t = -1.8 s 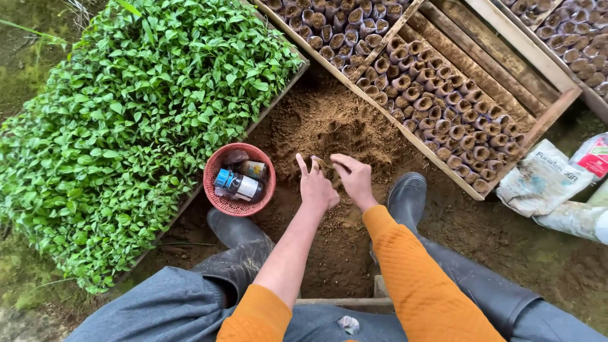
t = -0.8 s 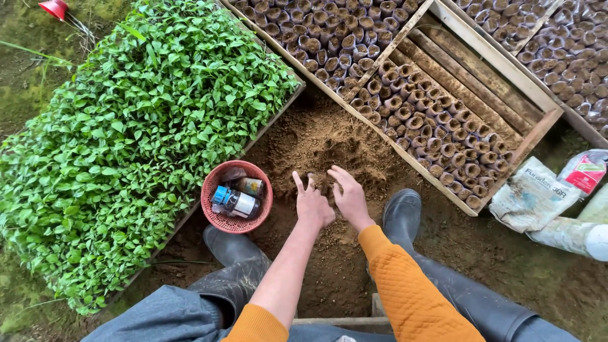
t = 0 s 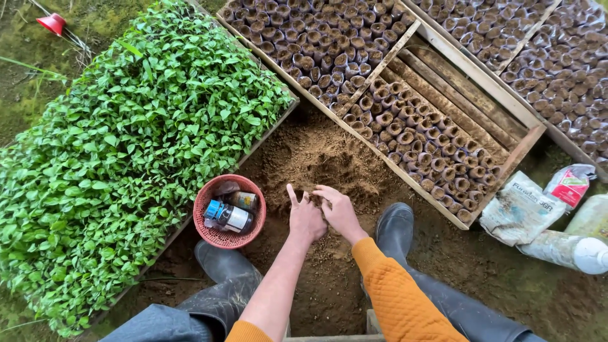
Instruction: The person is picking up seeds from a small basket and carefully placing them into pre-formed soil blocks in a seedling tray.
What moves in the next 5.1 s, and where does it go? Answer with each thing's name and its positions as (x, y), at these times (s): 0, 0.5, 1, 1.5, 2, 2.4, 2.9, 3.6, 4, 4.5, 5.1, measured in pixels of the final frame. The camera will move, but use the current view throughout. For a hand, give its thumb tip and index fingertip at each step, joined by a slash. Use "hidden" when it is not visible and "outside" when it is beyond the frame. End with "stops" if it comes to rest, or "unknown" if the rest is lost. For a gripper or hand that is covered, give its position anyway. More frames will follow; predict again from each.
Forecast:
left hand: (319, 216)/(315, 202) (322, 221)/(317, 201) (320, 232)/(314, 222) (325, 226)/(320, 211) (324, 235)/(319, 216) (306, 204)/(305, 202) (308, 193)/(320, 195) (300, 192)/(311, 198) (316, 190)/(323, 196) (318, 193)/(328, 199) (315, 194)/(322, 203)
right hand: (325, 201)/(313, 194) (323, 204)/(315, 198) (322, 208)/(314, 188) (322, 208)/(315, 200) (323, 208)/(316, 206) (323, 206)/(321, 204) (311, 212)/(312, 208) (329, 189)/(324, 184) (320, 210)/(318, 196) (316, 221)/(316, 203) (313, 217)/(316, 215)

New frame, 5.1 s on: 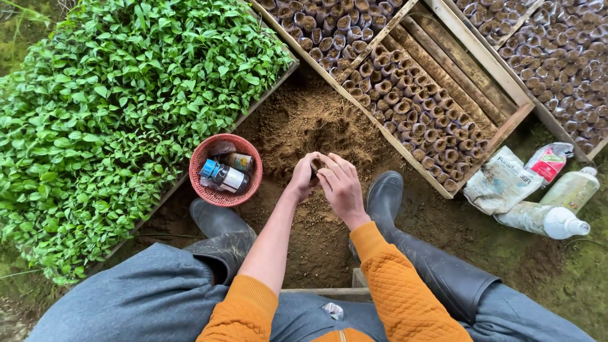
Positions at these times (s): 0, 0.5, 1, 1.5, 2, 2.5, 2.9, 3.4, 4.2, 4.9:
small plastic seedling bag with soil: (316, 165) (318, 162) (318, 163) (315, 162) (299, 157) (310, 159) (323, 163) (321, 163) (307, 157) (320, 160)
left hand: (316, 152)/(322, 161) (320, 151)/(326, 161) (317, 149)/(326, 161) (315, 150)/(323, 159) (293, 145)/(303, 152) (306, 147)/(314, 155) (321, 148)/(328, 159) (320, 150)/(329, 158) (303, 145)/(312, 152) (316, 145)/(326, 156)
right hand: (316, 172)/(319, 169) (315, 174)/(319, 168) (330, 172)/(317, 163) (328, 168)/(314, 163) (313, 162)/(306, 145) (317, 157)/(315, 149) (339, 168)/(331, 151) (336, 173)/(322, 154) (327, 165)/(318, 152) (337, 162)/(339, 143)

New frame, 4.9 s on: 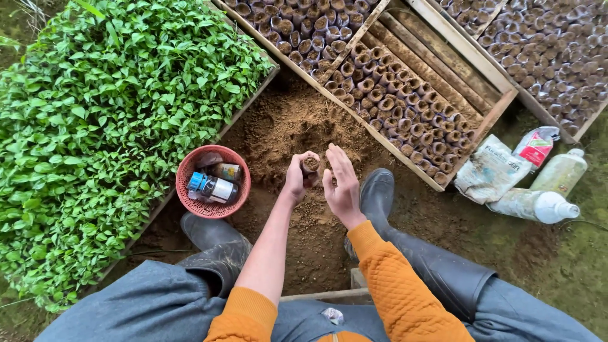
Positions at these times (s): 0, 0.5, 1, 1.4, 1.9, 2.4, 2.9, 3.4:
small plastic seedling bag with soil: (310, 165) (312, 169) (296, 166) (293, 165) (314, 161) (314, 166) stops
left hand: (304, 150)/(315, 160) (309, 153)/(317, 163) (293, 153)/(302, 160) (289, 153)/(298, 160) (310, 148)/(321, 158) (311, 154)/(322, 161) stops
right hand: (325, 168)/(326, 149) (320, 178)/(306, 164) (324, 173)/(329, 153) (322, 167)/(315, 162) (329, 163)/(323, 147) (330, 171)/(313, 156) (324, 171)/(306, 160) (328, 171)/(307, 158)

